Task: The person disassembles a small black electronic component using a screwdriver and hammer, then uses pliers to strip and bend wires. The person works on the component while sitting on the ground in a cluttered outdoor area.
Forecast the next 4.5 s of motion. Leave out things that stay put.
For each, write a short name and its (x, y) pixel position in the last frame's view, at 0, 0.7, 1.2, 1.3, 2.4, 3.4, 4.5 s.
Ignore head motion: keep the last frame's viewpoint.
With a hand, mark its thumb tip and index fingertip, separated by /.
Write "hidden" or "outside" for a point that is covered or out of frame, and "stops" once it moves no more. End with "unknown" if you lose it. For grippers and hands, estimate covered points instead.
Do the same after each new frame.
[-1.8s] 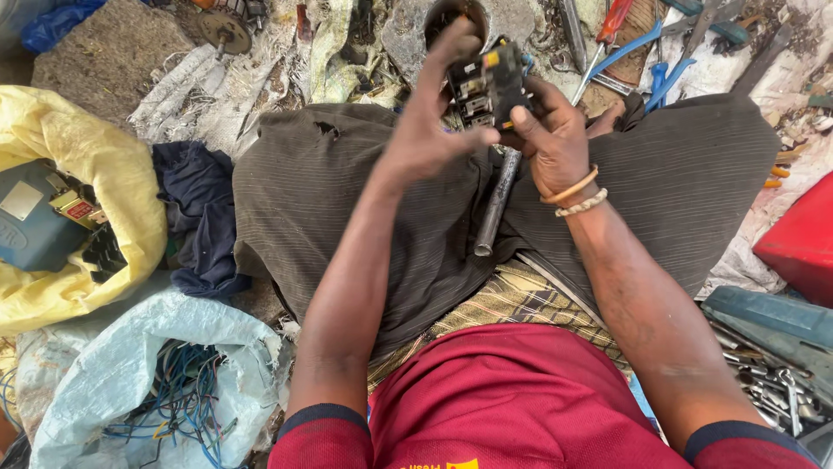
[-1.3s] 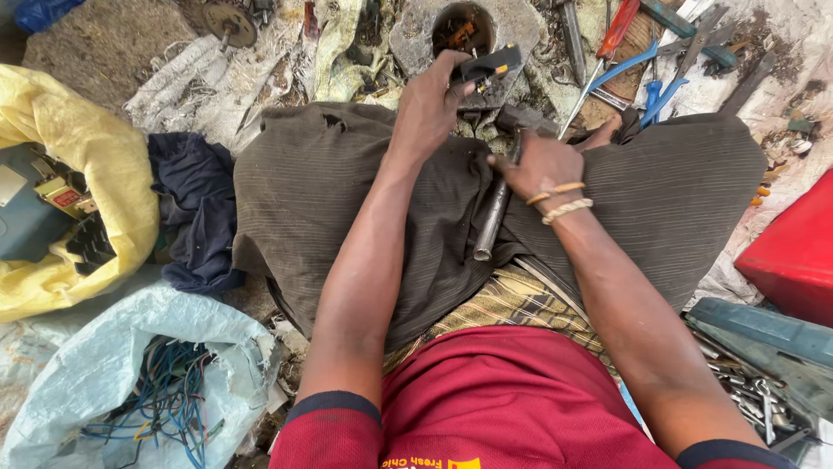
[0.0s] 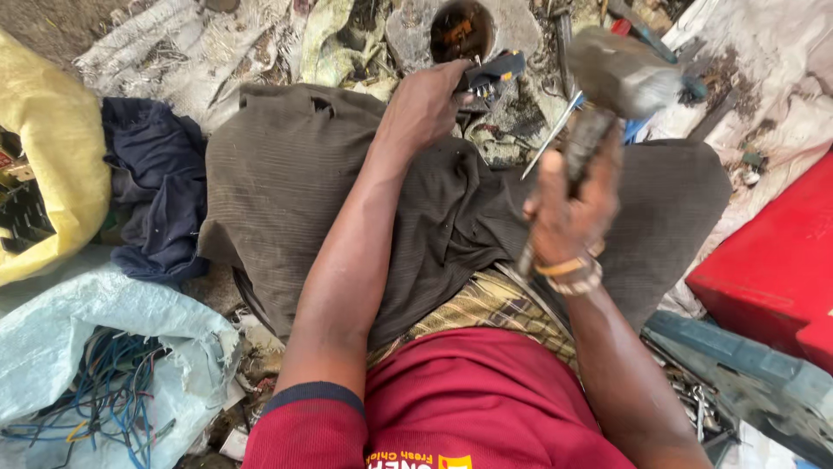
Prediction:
black electronic component: (491, 74) (488, 67) (467, 44) (473, 55) (477, 175) (405, 22) (484, 122)
metal-handled hammer: (584, 143) (533, 166) (521, 184) (524, 187) (505, 188) stops
left hand: (469, 94)/(467, 66) (465, 88)/(457, 65) (454, 70)/(452, 57) (454, 76)/(455, 65) (474, 138)/(490, 149) (372, 35)/(391, 23) (483, 156)/(502, 78)
right hand: (555, 150)/(611, 109) (515, 168)/(549, 119) (509, 165)/(520, 137) (520, 145)/(550, 116) (516, 141)/(510, 145) (600, 51)/(567, 53) (485, 124)/(505, 102)

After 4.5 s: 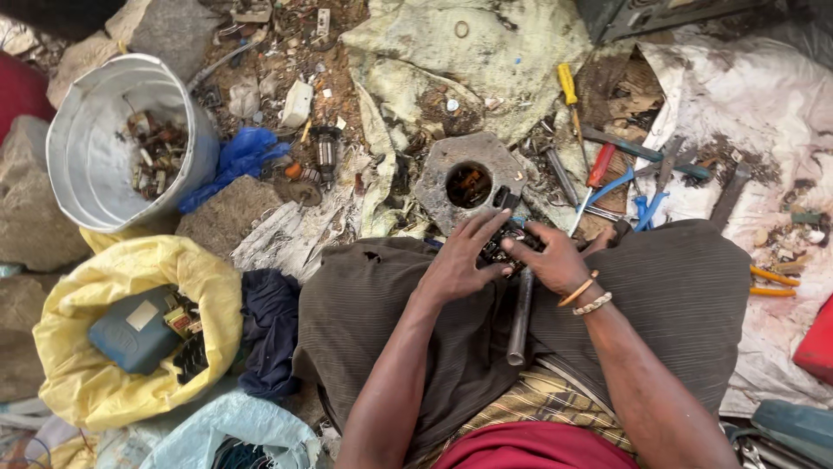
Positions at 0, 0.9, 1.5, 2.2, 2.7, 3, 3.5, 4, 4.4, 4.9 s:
black electronic component: (505, 244) (492, 219) (426, 178) (430, 176) (442, 172) (431, 182) (502, 183) (508, 205) (519, 205) (531, 202)
metal-handled hammer: (525, 302) (525, 302) (525, 302) (525, 302) (525, 302) (531, 299) (540, 294) (523, 297) stops
black plastic cover piece: (506, 199) (506, 199) (538, 187) (526, 195) (550, 197) hidden hidden hidden hidden hidden
left hand: (509, 271)/(506, 210) (476, 219)/(479, 195) (422, 187)/(412, 183) (422, 186)/(416, 184) (433, 180)/(422, 173) (441, 175)/(425, 167) (499, 202)/(486, 180) (492, 199)/(491, 186) (496, 209)/(498, 186) (447, 190)/(446, 184)
right hand: (507, 244)/(524, 223) (502, 232)/(508, 196) (530, 199)/(545, 175) (520, 205)/(531, 185) (569, 177)/(588, 150) (390, 238)/(400, 179) (520, 292)/(552, 261) (524, 242)/(554, 212) (551, 220)/(553, 197) (551, 209)/(542, 213)

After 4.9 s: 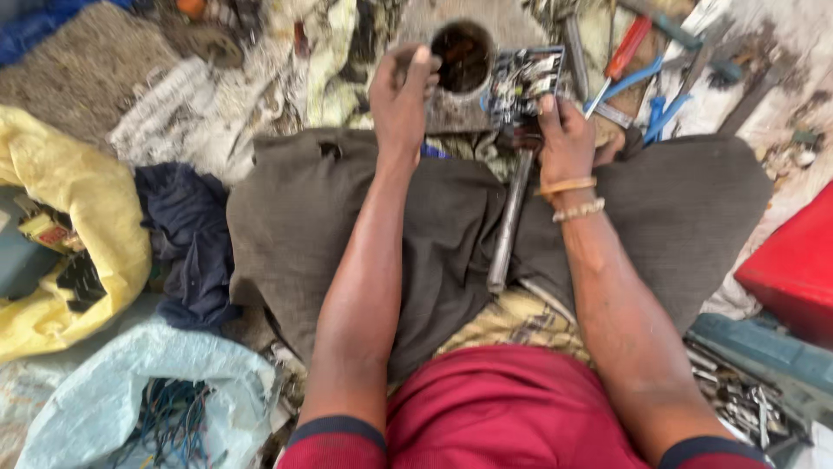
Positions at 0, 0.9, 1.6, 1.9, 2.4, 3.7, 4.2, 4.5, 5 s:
black electronic component: (525, 86) (501, 85) (519, 104) (518, 107) (530, 113) (512, 111) (462, 101) stops
left hand: (423, 58)/(421, 47) (494, 106)/(483, 82) (501, 113)/(494, 103) (494, 94)/(485, 94) (472, 83)/(488, 67) (517, 139)/(484, 81) (417, 127)/(422, 91) (417, 129)/(421, 93) (421, 131)/(430, 94)
right hand: (549, 98)/(535, 101) (525, 119)/(524, 101) (512, 139)/(539, 75) (512, 131)/(542, 78) (544, 120)/(546, 75) (575, 120)/(522, 77) (487, 130)/(509, 91) (489, 131)/(510, 100) (492, 134)/(513, 109)

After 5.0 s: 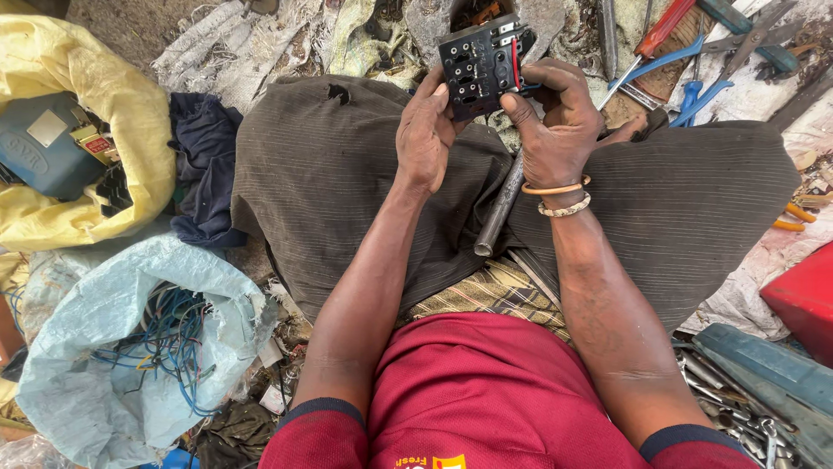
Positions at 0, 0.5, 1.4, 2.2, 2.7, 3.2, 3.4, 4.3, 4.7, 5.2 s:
black electronic component: (483, 69) (496, 70) (500, 69) (497, 55) (494, 49) (495, 30) (499, 30) (508, 29) stops
metal-handled hammer: (508, 190) (508, 190) (508, 190) (534, 167) (547, 159) (546, 161) (549, 135) (547, 88) (559, 92) (559, 93)
left hand: (436, 92)/(451, 59) (468, 95)/(477, 62) (473, 80)/(466, 58) (502, 84)/(481, 55) (479, 93)/(480, 1) (487, 79)/outside (488, 77)/outside (499, 74)/outside (497, 72)/outside (496, 79)/outside
right hand: (503, 98)/(527, 73) (477, 137)/(526, 48) (558, 77)/(522, 76) (517, 179)/(533, 130) (545, 140)/(541, 141) (542, 138)/(546, 137) (540, 146)/(578, 104) (541, 111)/(592, 52) (547, 120)/(601, 69) (545, 120)/(599, 70)

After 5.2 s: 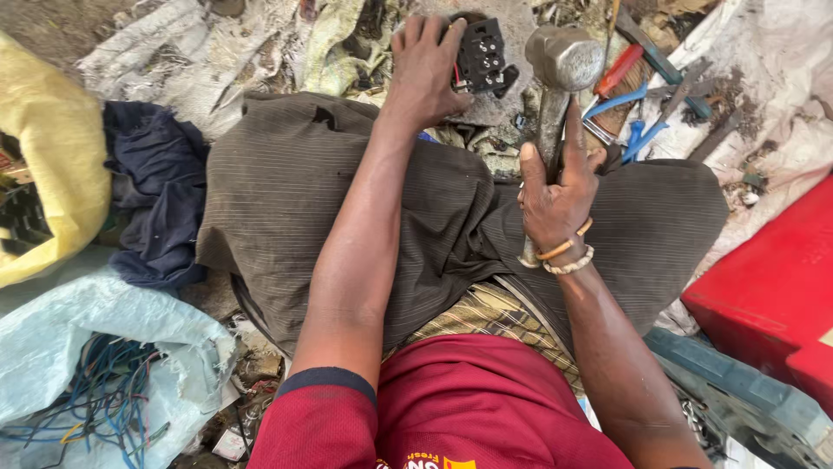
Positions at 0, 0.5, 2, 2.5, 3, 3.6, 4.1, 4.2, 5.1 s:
black electronic component: (478, 56) (483, 71) (481, 79) (474, 77) (465, 71) (477, 97) (462, 113) (480, 120) (449, 103)
metal-handled hammer: (551, 130) (559, 140) (546, 134) (528, 145) (497, 194) (507, 214) stops
left hand: (464, 101)/(459, 20) (463, 113)/(467, 28) (463, 117)/(479, 32) (461, 121)/(468, 36) (475, 108)/(475, 57) (477, 75)/(477, 74) (439, 61)/(434, 54) (463, 83)/(476, 87) (434, 77)/(445, 76)
right hand: (527, 150)/(572, 107) (535, 157)/(580, 109) (519, 148)/(566, 103) (494, 148)/(529, 107) (473, 188)/(495, 151) (460, 135)/(518, 73) (505, 125)/(497, 97) (484, 116)/(492, 97) (501, 126)/(530, 86)

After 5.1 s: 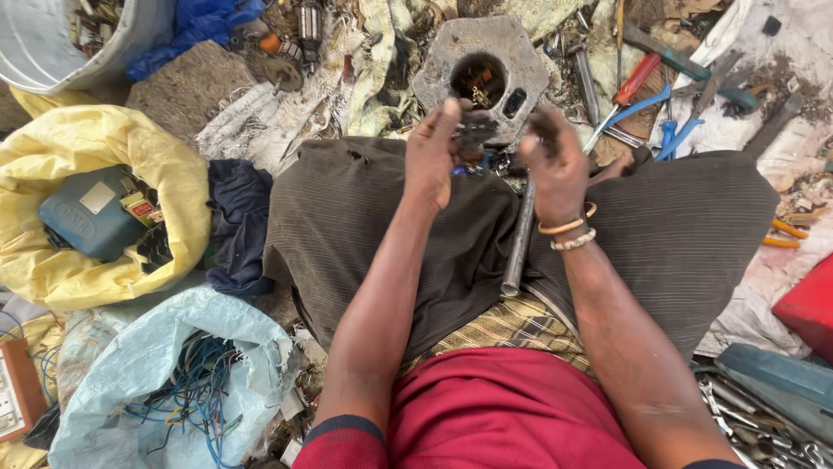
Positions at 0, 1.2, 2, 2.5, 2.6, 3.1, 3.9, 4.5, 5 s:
black electronic component: (471, 133) (496, 167) (488, 157) (468, 137) (459, 129) (462, 108) (461, 106) (479, 121) (491, 116)
blue-handled pliers: (685, 104) (685, 104) (685, 104) (685, 104) (687, 104) (763, 57) (471, 210) (488, 197) (508, 203)
left hand: (454, 112)/(467, 111) (488, 165)/(483, 149) (496, 161)/(493, 144) (454, 138)/(451, 116) (450, 133)/(455, 107) (431, 110)/(458, 97) (430, 113)/(447, 80) (451, 134)/(462, 83) (484, 151)/(483, 140)
right hand: (519, 145)/(547, 108) (507, 156)/(495, 145) (478, 182)/(513, 120) (678, 123)/(721, 123) (670, 139)/(698, 144) (786, 67)/(805, 50) (484, 234)/(456, 210) (492, 221)/(470, 199) (502, 213)/(483, 197)

